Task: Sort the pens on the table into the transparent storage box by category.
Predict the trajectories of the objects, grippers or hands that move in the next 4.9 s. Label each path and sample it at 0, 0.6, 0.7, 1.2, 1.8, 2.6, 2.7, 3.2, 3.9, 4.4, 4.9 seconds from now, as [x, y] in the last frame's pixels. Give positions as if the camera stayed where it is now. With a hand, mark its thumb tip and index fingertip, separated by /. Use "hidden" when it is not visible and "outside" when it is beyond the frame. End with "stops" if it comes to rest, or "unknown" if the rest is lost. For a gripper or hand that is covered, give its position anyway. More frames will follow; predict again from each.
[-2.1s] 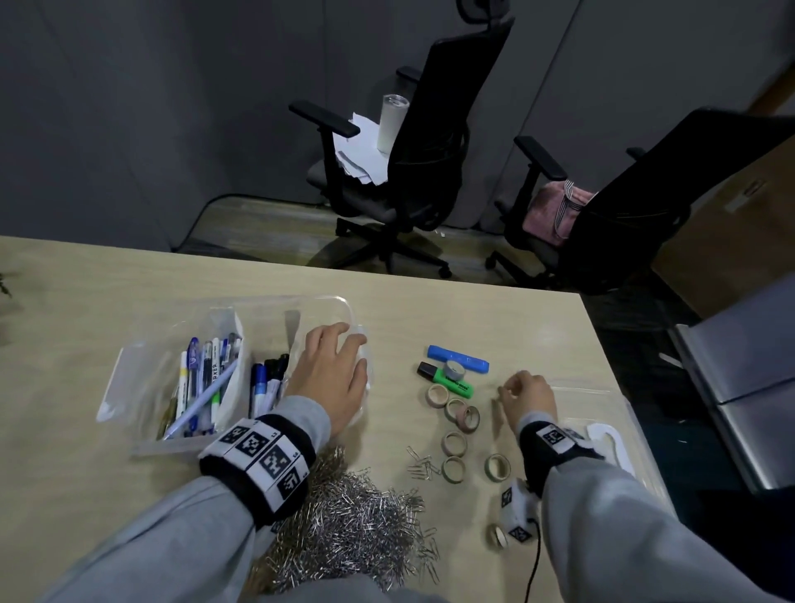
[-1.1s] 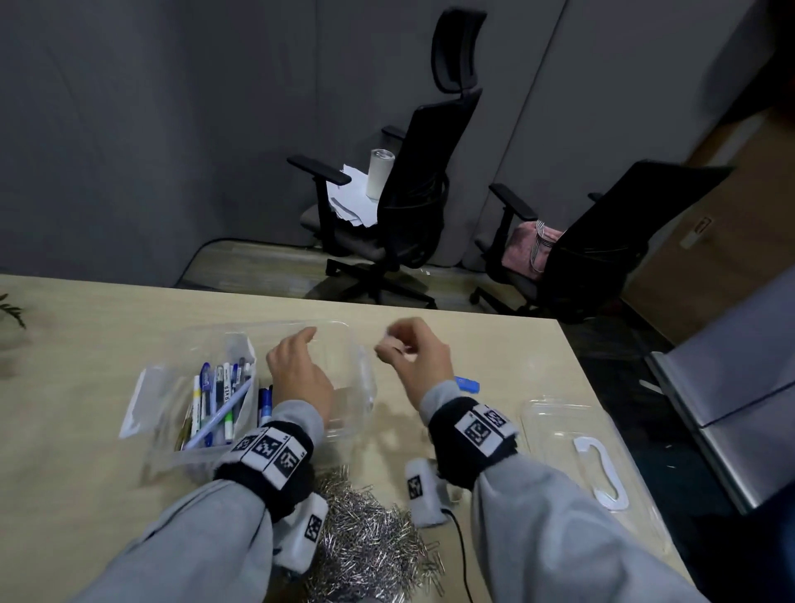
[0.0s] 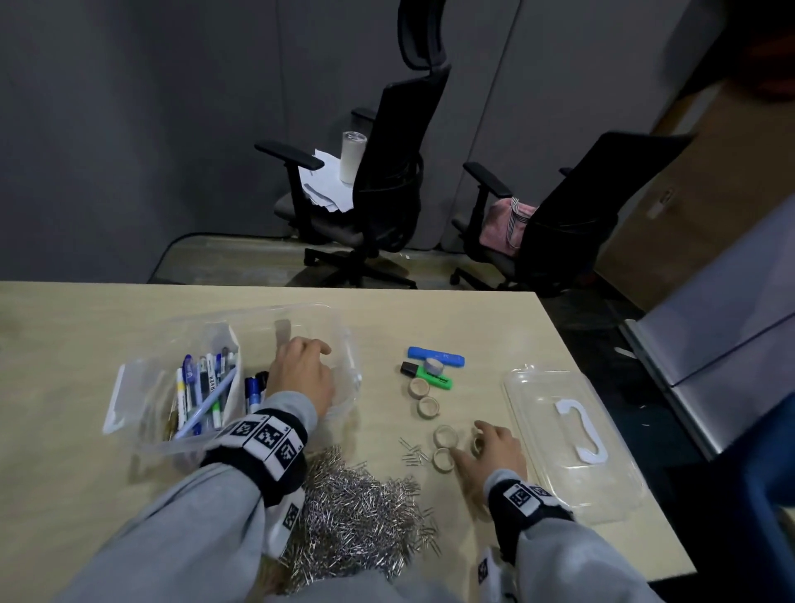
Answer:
pale tape roll: [446, 436] [446, 436] [446, 436] [446, 436] [446, 436] [420, 366] [393, 331] hidden hidden hidden hidden
teal tape roll: [443, 460] [443, 460] [443, 460] [443, 460] [448, 461] [443, 376] [417, 345] hidden hidden hidden hidden
greenish tape roll: [478, 443] [492, 441] [495, 437] hidden hidden hidden hidden hidden hidden hidden hidden
left hand: [315, 359]/[326, 345] [314, 359]/[326, 352] [314, 359]/[327, 351] [314, 361]/[326, 355] [314, 360]/[325, 356] [294, 363]/[303, 330] [291, 365]/[299, 329] [291, 369]/[286, 324] [300, 360]/[303, 332] [304, 357]/[308, 336] [307, 354]/[312, 337]
right hand: [453, 447]/[476, 422] [487, 445]/[488, 434] [489, 439]/[489, 426] [485, 501]/[486, 484] [454, 451]/[455, 438] [411, 370]/[425, 377] [388, 347]/[399, 343] [302, 341]/[316, 317] [421, 431]/[422, 406] [425, 398]/[432, 397] [419, 400]/[420, 390]

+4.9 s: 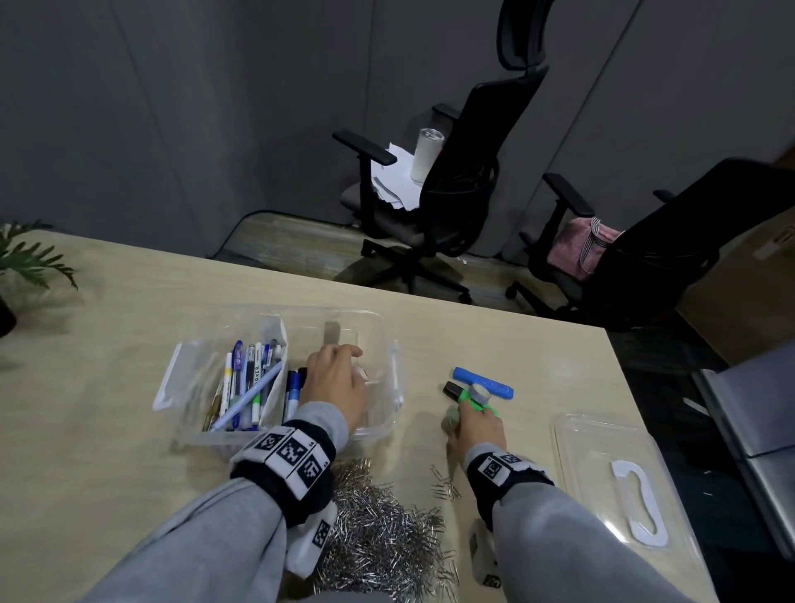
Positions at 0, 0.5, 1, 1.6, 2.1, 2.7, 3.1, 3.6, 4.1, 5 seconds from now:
blue highlighter: [483, 383] [483, 383] [483, 383] [483, 383] [483, 383] [483, 383] [467, 372] [463, 390] [472, 444] [279, 349]
green highlighter: [467, 398] [467, 398] [467, 398] hidden hidden [464, 403] [477, 368] [447, 406] [470, 405] [303, 359]
lavender tape roll: [478, 394] hidden hidden hidden [353, 365] stops
mint green tape roll: [451, 423] [490, 377] [478, 389] [362, 339] [369, 369] stops
left hand: [351, 365]/[359, 347] [353, 364]/[361, 348] [352, 365]/[360, 348] [343, 373]/[333, 330] [344, 368]/[341, 332] [350, 366]/[351, 336] [353, 362]/[352, 332] [352, 362]/[352, 332] [350, 360]/[357, 337] [283, 368]/[283, 343]
right hand: [457, 428]/[461, 418] [490, 386]/[494, 384] [474, 390]/[481, 389] [358, 358]/[365, 345] [435, 361]/[437, 347] [459, 422]/[475, 407] [477, 382]/[489, 381] [451, 419]/[464, 403] [470, 425]/[473, 423] [296, 367]/[308, 383]

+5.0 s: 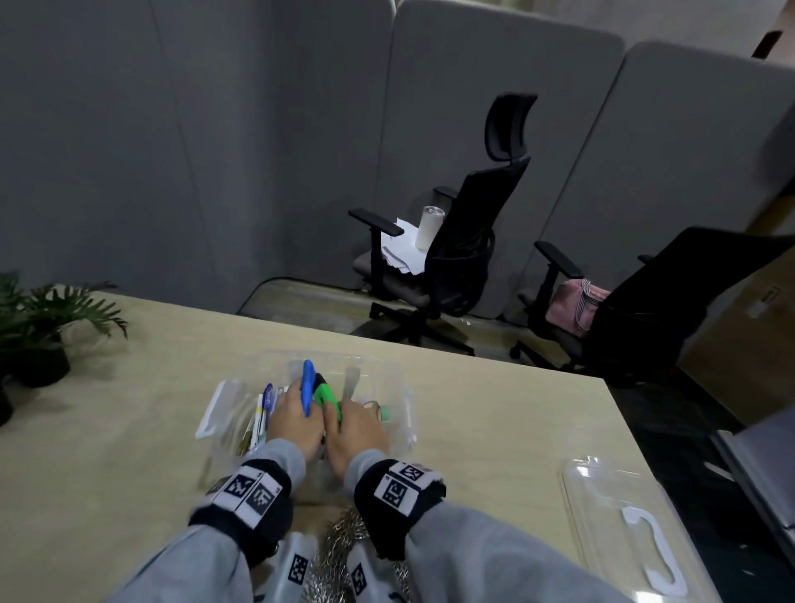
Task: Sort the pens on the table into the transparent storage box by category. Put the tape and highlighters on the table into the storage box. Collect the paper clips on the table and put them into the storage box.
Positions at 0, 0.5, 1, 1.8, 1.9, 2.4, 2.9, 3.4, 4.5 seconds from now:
blue highlighter: [307, 387] [334, 440] [339, 430] stops
green highlighter: [327, 397] [325, 414] [322, 432] stops
pile of silver paper clips: [338, 557] [338, 557] [338, 557] [338, 557] outside [374, 592] [376, 592] [389, 593] [375, 577]
left hand: [311, 403]/[310, 382] [315, 408]/[324, 400] [327, 433]/[344, 412] outside/[333, 521] outside/[339, 520] [348, 587]/[371, 517] [354, 556]/[374, 520] [362, 537]/[371, 526] [378, 447]/[382, 432]
right hand: [323, 401]/[330, 418] [341, 402]/[341, 400] [393, 418]/[382, 419] outside/[473, 571] outside/[455, 583] outside/[384, 531] [406, 558]/[398, 548] [418, 535]/[413, 524] [383, 431]/[381, 429]

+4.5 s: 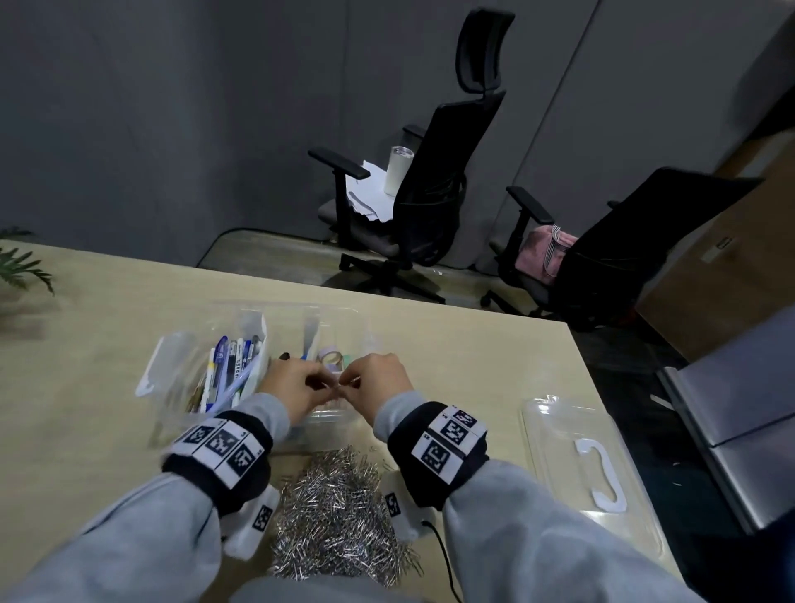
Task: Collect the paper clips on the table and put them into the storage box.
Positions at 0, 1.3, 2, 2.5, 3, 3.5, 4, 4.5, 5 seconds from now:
left hand: [337, 395]/[341, 381] [334, 370]/[336, 370] [326, 355]/[330, 357] [318, 348]/[330, 346] [314, 339]/[323, 344] [330, 416]/[335, 399] [310, 543]/[342, 473] [333, 487]/[343, 481] [341, 414]/[350, 401]
right hand: [342, 380]/[340, 378] [327, 500]/[322, 445] [361, 478]/[353, 474] [351, 433]/[344, 425] [335, 370]/[335, 354] [367, 517]/[379, 454] [373, 504]/[357, 479] [380, 483]/[370, 484] [388, 430]/[387, 421]

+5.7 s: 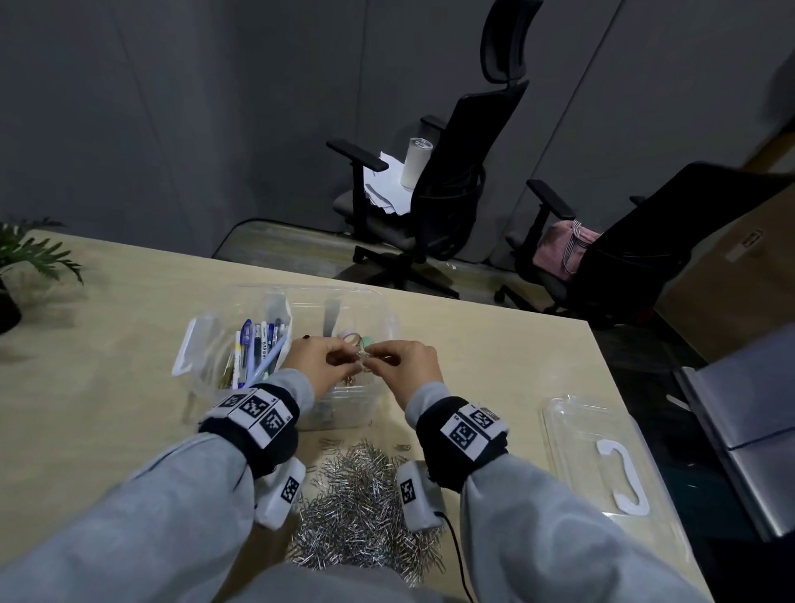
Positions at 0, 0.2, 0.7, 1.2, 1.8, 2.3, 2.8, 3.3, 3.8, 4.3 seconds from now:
pile of silver paper clips: [360, 512] [360, 512] [360, 512] [360, 512] [339, 520] [351, 518] [353, 524] [360, 521] [360, 518] [363, 515]
left hand: [359, 370]/[360, 355] [361, 369]/[361, 358] [356, 358]/[360, 354] [347, 341]/[351, 341] [306, 332]/[310, 325] [321, 546]/[325, 454] [337, 484]/[346, 471] [343, 450]/[352, 439] [338, 465]/[344, 454] [355, 424]/[366, 417]
right hand: [365, 357]/[367, 349] [371, 350]/[365, 339] [382, 360]/[366, 333] [378, 433]/[372, 410] [330, 496]/[322, 460] [369, 521]/[362, 447] [377, 484]/[364, 482] [382, 469]/[375, 460] [390, 471]/[383, 460] [396, 459]/[393, 457]

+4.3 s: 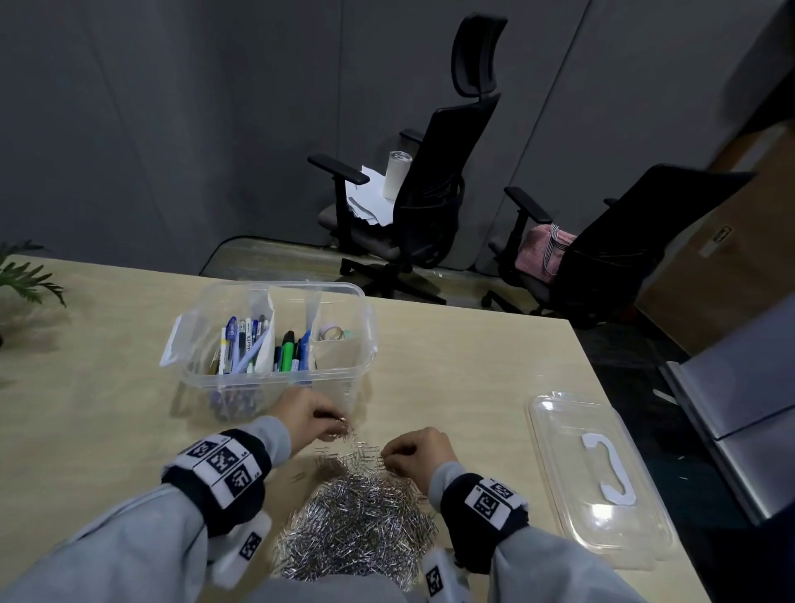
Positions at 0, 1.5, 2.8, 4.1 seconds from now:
small bunch of paper clips: [384, 463] [358, 347] hidden hidden
left hand: [343, 429]/[353, 422] [328, 361]/[326, 310] [324, 385]/[331, 356] [327, 501]/[347, 479]
right hand: [386, 462]/[382, 460] [355, 341]/[355, 335] [408, 443]/[410, 417] [387, 478]/[380, 477]

